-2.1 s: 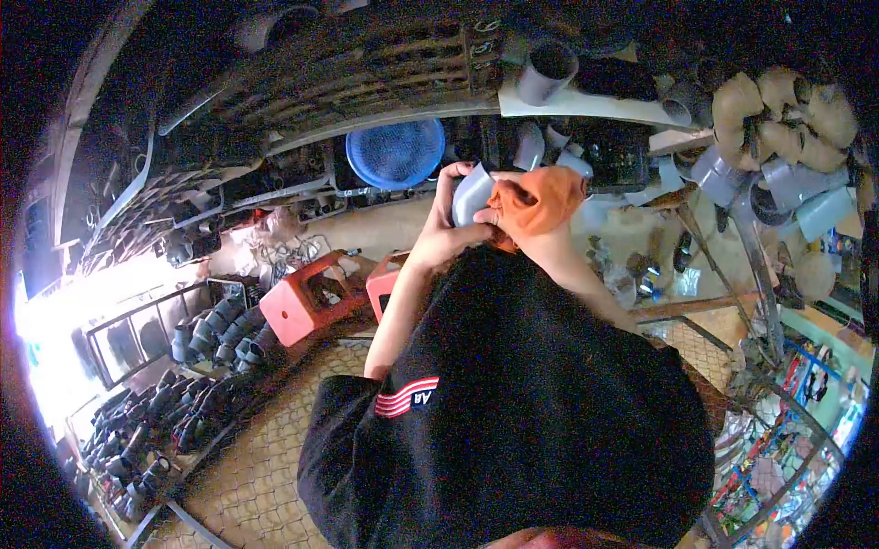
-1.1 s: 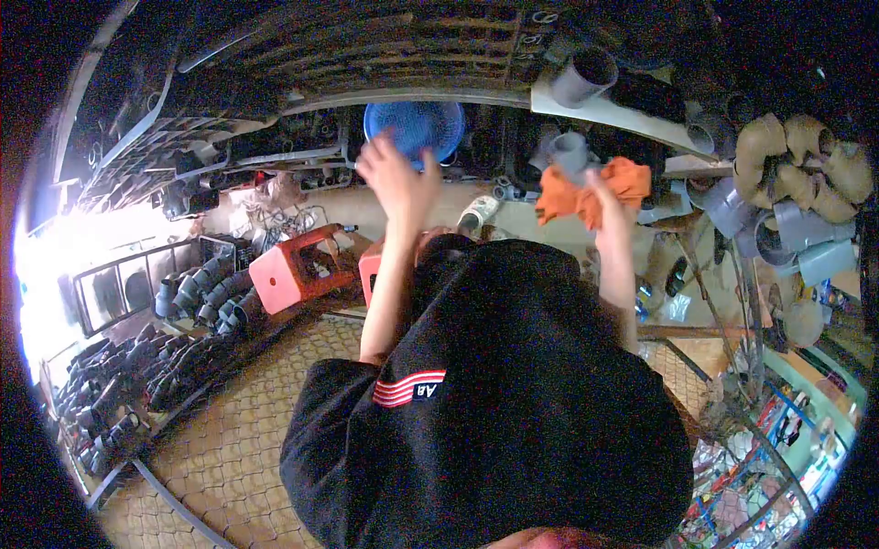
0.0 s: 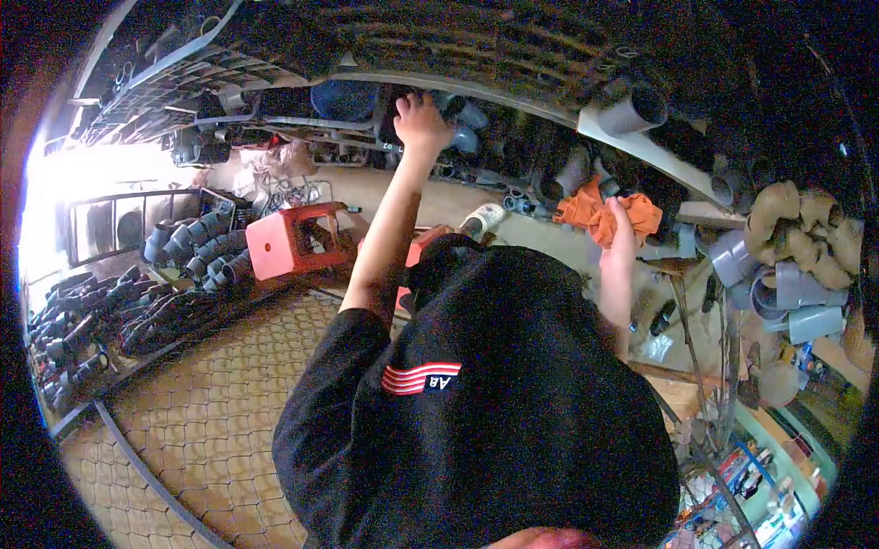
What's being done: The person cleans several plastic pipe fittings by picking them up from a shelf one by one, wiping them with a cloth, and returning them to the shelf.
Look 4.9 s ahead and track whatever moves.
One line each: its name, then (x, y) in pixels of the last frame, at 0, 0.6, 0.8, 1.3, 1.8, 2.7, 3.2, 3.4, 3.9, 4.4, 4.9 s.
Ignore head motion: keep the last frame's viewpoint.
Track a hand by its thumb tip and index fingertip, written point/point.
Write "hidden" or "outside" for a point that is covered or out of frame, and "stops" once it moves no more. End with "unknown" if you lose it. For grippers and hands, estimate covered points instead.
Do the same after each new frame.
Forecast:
orange cloth: (604, 215) (566, 204) (594, 188) (576, 206) (609, 192) (632, 203) (644, 205) (622, 200) (534, 217) (568, 214) (557, 183)
gray pipe elbow: hidden hidden (541, 215) (520, 215) (552, 216) (579, 186) (616, 183) hidden hidden hidden hidden
large gray pipe elbow: hidden hidden hidden hidden hidden hidden (461, 136) (455, 113) (511, 167) (477, 170) (495, 193)
left hand: (442, 118)/(424, 95) (525, 198)/(528, 188) (525, 203)/(534, 209) (512, 194)/(535, 210) (555, 228)/(546, 213) (524, 177)/(515, 174) (460, 141)/(439, 117) (463, 127)/(434, 126) (487, 169)/(507, 171) (450, 142)/(485, 140) (507, 191)/(501, 154)
right hand: (614, 203)/(629, 197) (560, 207)/(591, 166) (567, 180)/(579, 170) (527, 218)/(569, 174) (579, 188)/(592, 177) (591, 191)/(617, 173) (620, 183)/(642, 178) (592, 194)/(599, 188) (508, 219)/(507, 191) (550, 219)/(549, 200) (526, 184)/(540, 158)

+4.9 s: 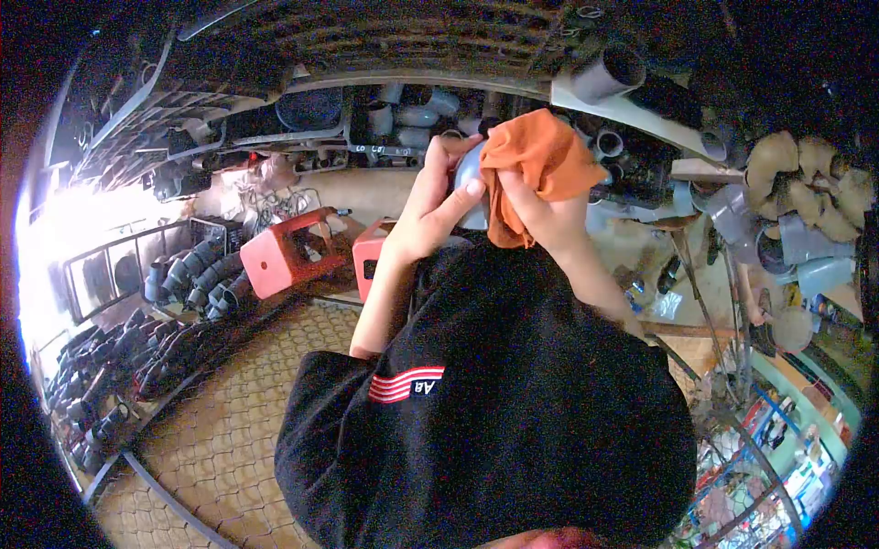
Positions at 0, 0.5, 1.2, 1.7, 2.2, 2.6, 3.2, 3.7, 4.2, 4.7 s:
orange cloth: (536, 165) (564, 166) (581, 184) (570, 155) (562, 188) (587, 185) (531, 239) (466, 231) (272, 168) (240, 131)
large gray pipe elbow: (471, 185) (447, 196) (452, 177) (510, 232) (501, 232) (523, 231) (506, 208) (434, 219) (255, 178) (207, 165)
left hand: (484, 181)/(472, 142) (436, 240)/(412, 128) (420, 163)/(453, 147) (490, 182)/(520, 174) (498, 200)/(518, 194) (539, 260)/(525, 209) (498, 246)/(505, 223) (422, 258)/(427, 211) (251, 218)/(272, 187) (187, 187)/(224, 152)
right hand: (502, 171)/(514, 140) (577, 146)/(554, 117) (541, 206)/(527, 166) (571, 138)/(566, 130) (533, 194)/(550, 163) (572, 180)/(584, 160) (500, 276)/(507, 224) (433, 253)/(429, 183) (257, 194)/(262, 154) (218, 155)/(224, 123)

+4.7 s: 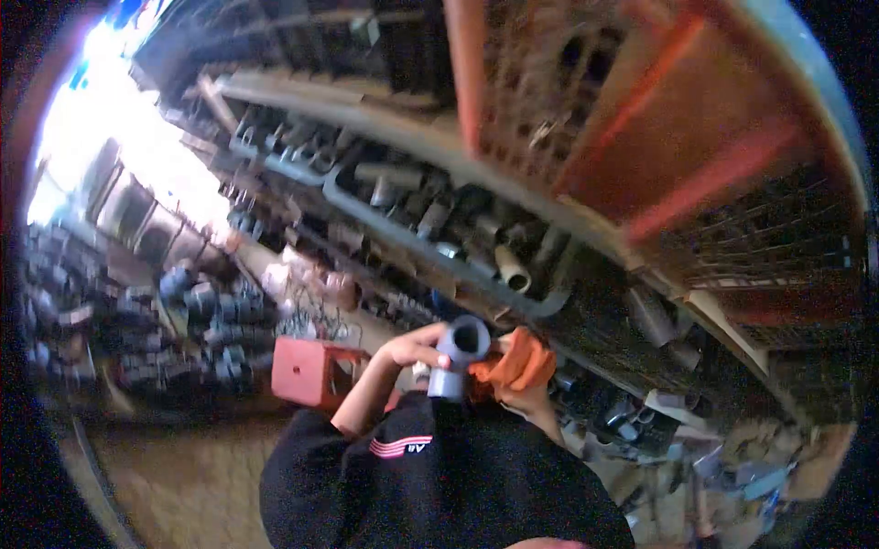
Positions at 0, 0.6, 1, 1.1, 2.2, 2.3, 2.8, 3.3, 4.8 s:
orange cloth: (519, 365) (490, 365) (462, 367) (450, 370) (411, 300) (414, 294) (436, 315) (428, 315) (355, 255)
large gray pipe elbow: (457, 355) (445, 382) (432, 351) (432, 339) (350, 239) (354, 241) hidden hidden hidden
left hand: (441, 364)/(465, 348) (432, 380)/(452, 349) (425, 342)/(434, 327) (425, 337)/(430, 323) (346, 246)/(347, 221) (353, 245)/(354, 214) (352, 225)/(352, 212) (352, 239)/(352, 229) (318, 235)/(338, 259)
right hand: (486, 364)/(497, 341) (470, 382)/(472, 347) (452, 359)/(451, 333) (444, 356)/(447, 329) (412, 272)/(425, 285) (415, 276)/(424, 292) (451, 288)/(459, 291) (443, 293)/(451, 295) (343, 236)/(348, 239)

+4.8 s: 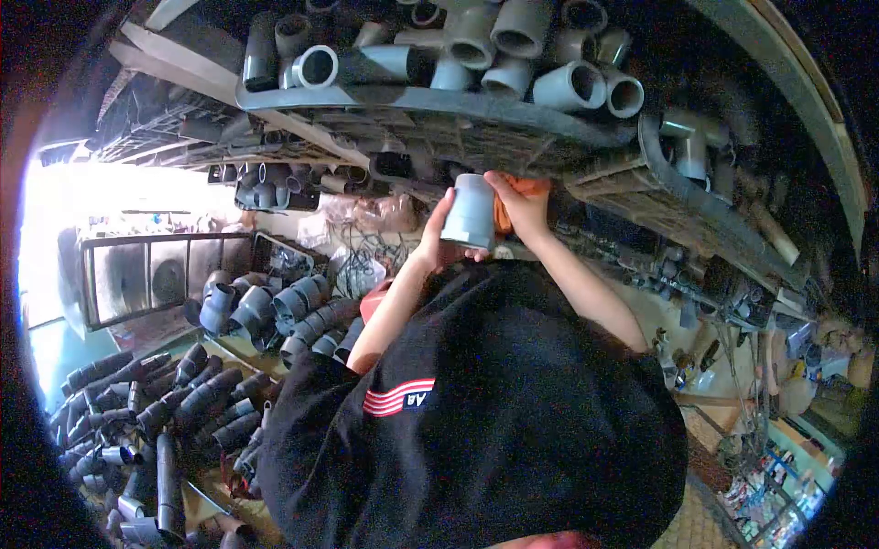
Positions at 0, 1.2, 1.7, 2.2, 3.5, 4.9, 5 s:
orange cloth: (516, 200) (494, 210) (488, 206) (492, 211) (477, 227) (470, 228) (463, 232)
light gray pipe reducer: (470, 213) (435, 189) (442, 188) (459, 179) (454, 188) (468, 224) (474, 202)
left hand: (448, 188)/(487, 210) (410, 174)/(440, 161) (412, 170)/(443, 165) (428, 157)/(458, 157) (435, 161)/(468, 165) (468, 205)/(491, 220) (462, 203)/(491, 217)
right hand: (489, 177)/(492, 178) (784, 304)/(790, 310) (837, 362)/(845, 363) unknown

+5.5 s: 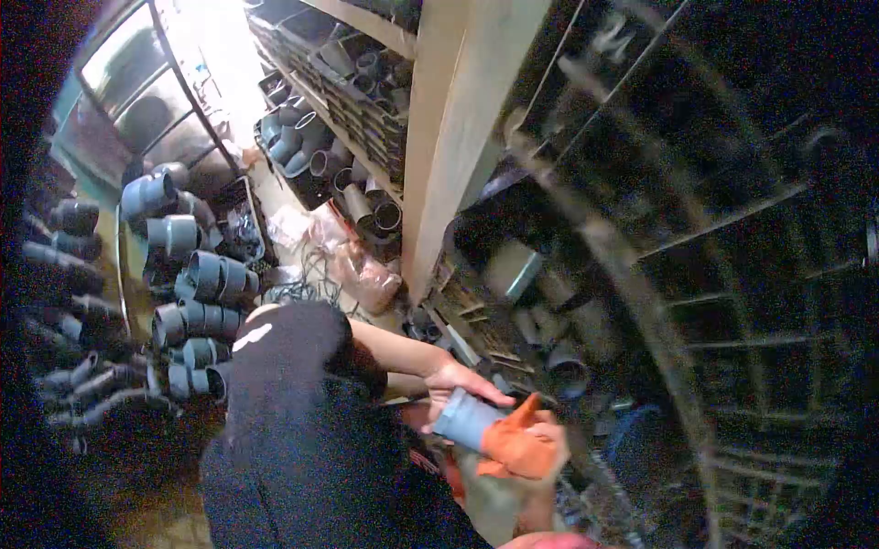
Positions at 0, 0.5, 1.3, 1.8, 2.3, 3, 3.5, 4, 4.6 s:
orange cloth: (519, 445) (455, 399) (336, 381) (314, 402) (338, 396) (339, 393) (343, 392) (306, 366) (299, 338)
light gray pipe reducer: (467, 419) (428, 371) (343, 343) (304, 360) (348, 364) (354, 358) (302, 361) (337, 321) (327, 290)
left hand: (506, 403)/(484, 436) (412, 378)/(437, 356) (327, 328)/(344, 303) (285, 363)/(318, 353) (339, 334)/(351, 328) (342, 342)/(360, 335) (300, 378)/(335, 340) (338, 315)/(370, 301) (330, 297)/(348, 293)
right hand: (509, 443)/(517, 424) (440, 413)/(463, 406) (328, 361)/(357, 373) (302, 383)/(342, 391) (333, 375)/(366, 374) (338, 371)/(382, 348) (333, 379)/(354, 368) (294, 349)/(329, 352) (258, 341)/(275, 320)

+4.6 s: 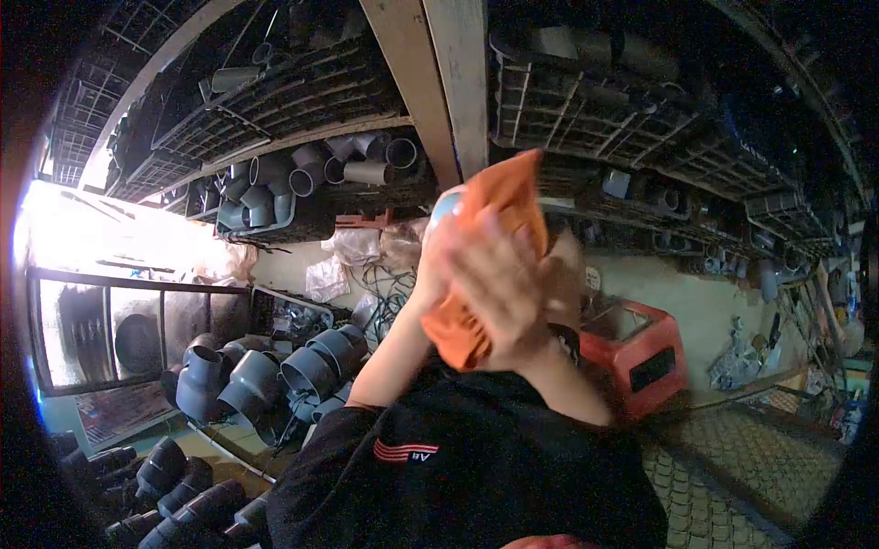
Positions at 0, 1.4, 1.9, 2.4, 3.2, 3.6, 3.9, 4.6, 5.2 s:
orange cloth: (492, 247) (528, 317) (749, 167) (720, 101) (743, 342) (542, 216) (543, 293) (497, 268) (487, 264)
light gray pipe reducer: (446, 207) (484, 267) (761, 112) hidden hidden hidden hidden hidden hidden
dusty gray pipe reducer: (555, 43) (555, 43) (555, 43) (555, 43) (604, 18) hidden hidden hidden hidden
left hand: (458, 206)/(466, 191) (508, 301)/(496, 247) (484, 225)/(490, 158) (486, 290)/(489, 269) (613, 57)/(594, 22) (538, 263)/(543, 200) (527, 313)/(532, 270) (476, 308)/(468, 269) (472, 297)/(468, 255)
right hand: (447, 313)/(449, 256) (519, 308)/(511, 284) (754, 142)/(763, 142) (716, 86)/(734, 73) (754, 332)/(760, 310) (532, 243)/(584, 177) (658, 374)/(683, 279) (647, 356)/(650, 371) (643, 361)/(650, 374)

